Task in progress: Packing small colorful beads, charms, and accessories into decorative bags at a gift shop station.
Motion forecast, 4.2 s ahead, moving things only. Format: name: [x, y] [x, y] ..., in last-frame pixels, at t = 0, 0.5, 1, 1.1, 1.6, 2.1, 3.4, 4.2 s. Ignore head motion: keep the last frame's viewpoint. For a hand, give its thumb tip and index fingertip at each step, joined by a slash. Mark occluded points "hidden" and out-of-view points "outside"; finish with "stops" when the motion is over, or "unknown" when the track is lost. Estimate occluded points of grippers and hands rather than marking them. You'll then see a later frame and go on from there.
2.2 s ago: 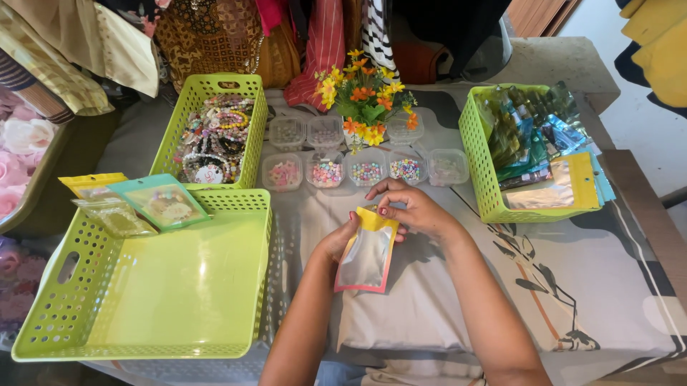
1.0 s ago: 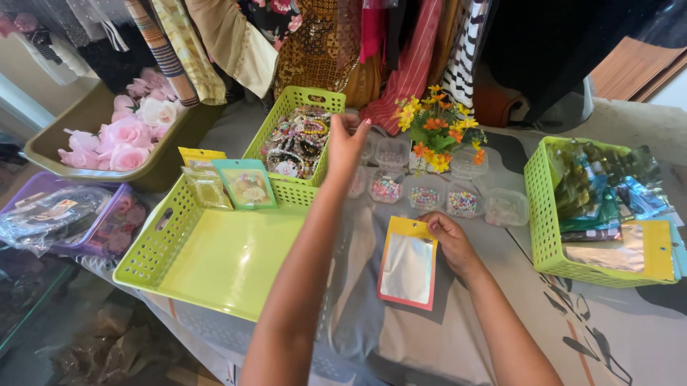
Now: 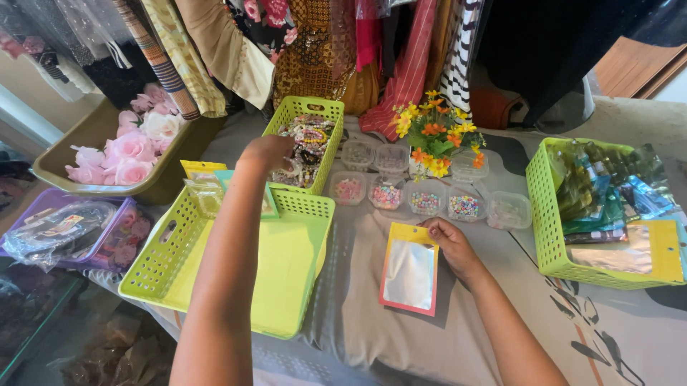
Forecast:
yellow and pink window pouch: [410, 269] [408, 262] [407, 266] [407, 267] [406, 264] [405, 257] [414, 260] [415, 249]
beaded bracelet with white round charm: [287, 169] [381, 172] [412, 205] [405, 205] [411, 216] [427, 212] [421, 238] [428, 233]
left hand: [289, 172]/[286, 155] [371, 163]/[379, 152] [402, 200]/[415, 192] [398, 199]/[414, 194] [407, 210]/[423, 204] [417, 201]/[424, 198] [426, 227]/[431, 208] [417, 212]/[418, 207]
right hand: [432, 227]/[422, 234] [429, 225]/[425, 231] [423, 239]/[424, 243] [423, 241]/[424, 243] [424, 240]/[427, 241] [427, 236]/[431, 234] [430, 233]/[434, 232] [438, 226]/[442, 228]

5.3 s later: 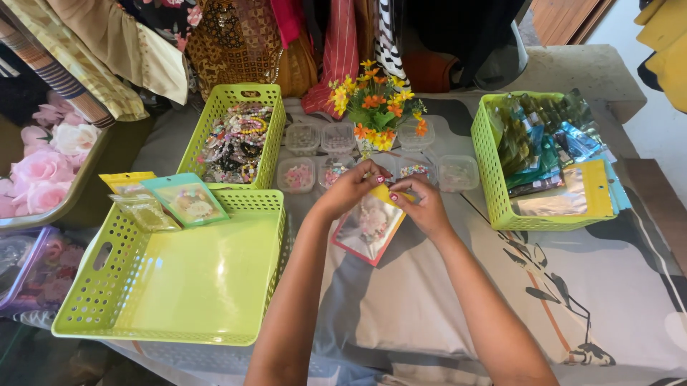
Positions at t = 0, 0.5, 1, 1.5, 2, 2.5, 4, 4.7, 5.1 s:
yellow and pink window pouch: [369, 225] [369, 225] [380, 205] [380, 224] [376, 231] [375, 234] [375, 236] [367, 219] [228, 209]
beaded bracelet with white round charm: [372, 222] [366, 228] [376, 208] [376, 228] [374, 238] [374, 239] [376, 241] [364, 222] [229, 212]
left hand: [382, 178]/[381, 181] [384, 190]/[377, 176] [370, 215]/[358, 201] [367, 216]/[368, 214] [367, 213]/[376, 213] [364, 206]/[374, 206] [371, 208]/[369, 208] [347, 208]/[347, 197] [198, 201]/[196, 186]
right hand: [391, 197]/[394, 191] [384, 208]/[383, 201] [391, 194]/[396, 193] [394, 206]/[391, 201] [389, 214]/[383, 206] [383, 218]/[382, 210] [380, 209]/[384, 190] [394, 195]/[387, 190] [389, 198]/[382, 199]

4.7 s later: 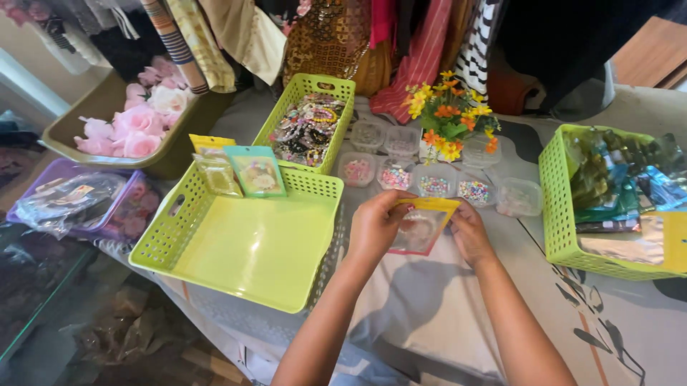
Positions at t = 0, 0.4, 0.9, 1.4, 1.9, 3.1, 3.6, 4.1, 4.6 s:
yellow and pink window pouch: [420, 226] [301, 185] [221, 180] [225, 174] [222, 171] stops
beaded bracelet with white round charm: [416, 228] [301, 187] [221, 183] stops
yellow and pink window pouch: [635, 242] [635, 242] [635, 242] [635, 242] [635, 242] [635, 242] [628, 247] [625, 242] [526, 208]
left hand: [410, 208]/[412, 198] [279, 171]/[282, 157] [205, 180]/[198, 156] [200, 164]/[198, 146] [256, 197]/[217, 184] [445, 218]/[433, 216] [438, 230]/[434, 228] [437, 232]/[432, 227] [438, 222]/[431, 216]
right hand: [451, 209]/[444, 203] [445, 211]/[437, 210] [443, 212]/[434, 211] [442, 215]/[435, 213] [440, 216]/[432, 214] [477, 206]/[469, 205] [650, 234]/[678, 223] [658, 237]/[667, 245] [559, 197]/[572, 204]

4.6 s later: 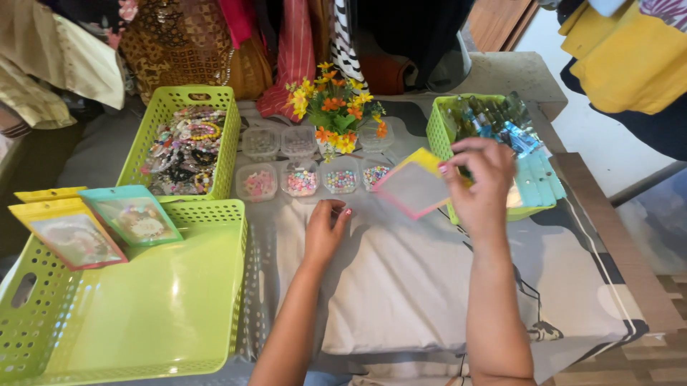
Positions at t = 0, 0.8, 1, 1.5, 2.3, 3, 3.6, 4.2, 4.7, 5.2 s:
yellow and pink window pouch: [413, 184] [345, 251] [347, 254] [354, 263] [370, 257] [358, 247] [352, 246] stops
left hand: [350, 212]/[343, 208] [306, 207]/[352, 212] [309, 205]/[354, 211] [326, 208]/[361, 212] [339, 216]/[340, 224] [331, 207]/[334, 214] [231, 95]/[222, 95] [155, 131]/[156, 133] [154, 109]/[143, 106] [175, 164]/[164, 141]
right hand: [440, 165]/[451, 168] [346, 218]/[340, 207] [349, 228]/[348, 220] [355, 222]/[363, 228] [350, 211]/[358, 214] stops

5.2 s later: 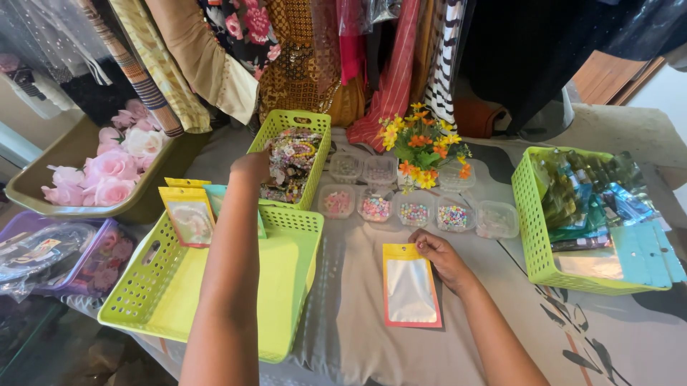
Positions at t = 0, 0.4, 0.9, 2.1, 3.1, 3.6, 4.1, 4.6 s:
yellow and pink window pouch: [410, 285] [410, 285] [409, 284] [412, 272] [410, 252] [401, 262] [403, 281] [397, 298]
pastel beaded bracelet with white charm: hidden [267, 132] [334, 159] hidden hidden [427, 224] [408, 238] [394, 242]
left hand: [271, 178]/[266, 158] [268, 136]/[257, 123] [331, 155]/[335, 154] [418, 226]/[414, 227] [372, 216]/[380, 214] [372, 229]/[368, 236] [401, 263]/[391, 255] [401, 273]/[385, 262]
right hand: [417, 243]/[421, 252] [416, 243]/[420, 253] [415, 243]/[419, 252] [437, 231]/[430, 241] [398, 257]/[398, 245] [430, 233]/[429, 220] [427, 237]/[419, 224] [399, 243]/[397, 232]

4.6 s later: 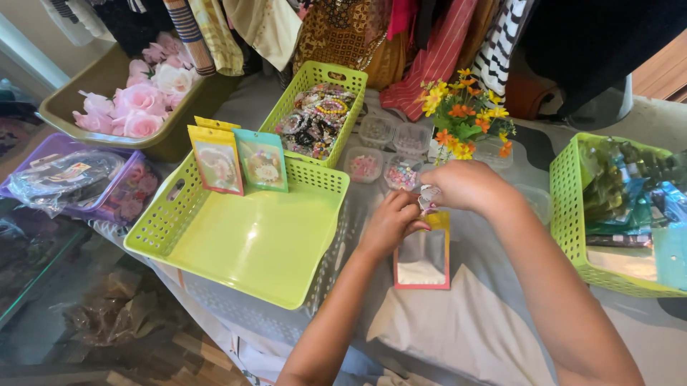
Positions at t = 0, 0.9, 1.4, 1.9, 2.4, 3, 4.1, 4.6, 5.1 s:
yellow and pink window pouch: [423, 252] [413, 245] [406, 257] [403, 258] [402, 257] [405, 251] [402, 256] [402, 236] [411, 234]
pastel beaded bracelet with white charm: [428, 198] [421, 176] [419, 208] [415, 222] [423, 225] [426, 215] [402, 249] [403, 238] [413, 239]
left hand: [430, 229]/[415, 217] [418, 228]/[396, 213] [418, 229]/[401, 211] [424, 233]/[406, 224] [418, 224]/[399, 218] [421, 226]/[408, 217] [410, 212]/[399, 212] [394, 212]/[403, 211] [400, 217]/[404, 212]
right hand: [434, 200]/[433, 189] [419, 172]/[418, 170] [421, 212]/[419, 202] [419, 221]/[419, 218] [414, 214]/[414, 213] [421, 220]/[419, 207] [414, 235]/[408, 219] [414, 226]/[422, 215] [419, 210]/[421, 183]

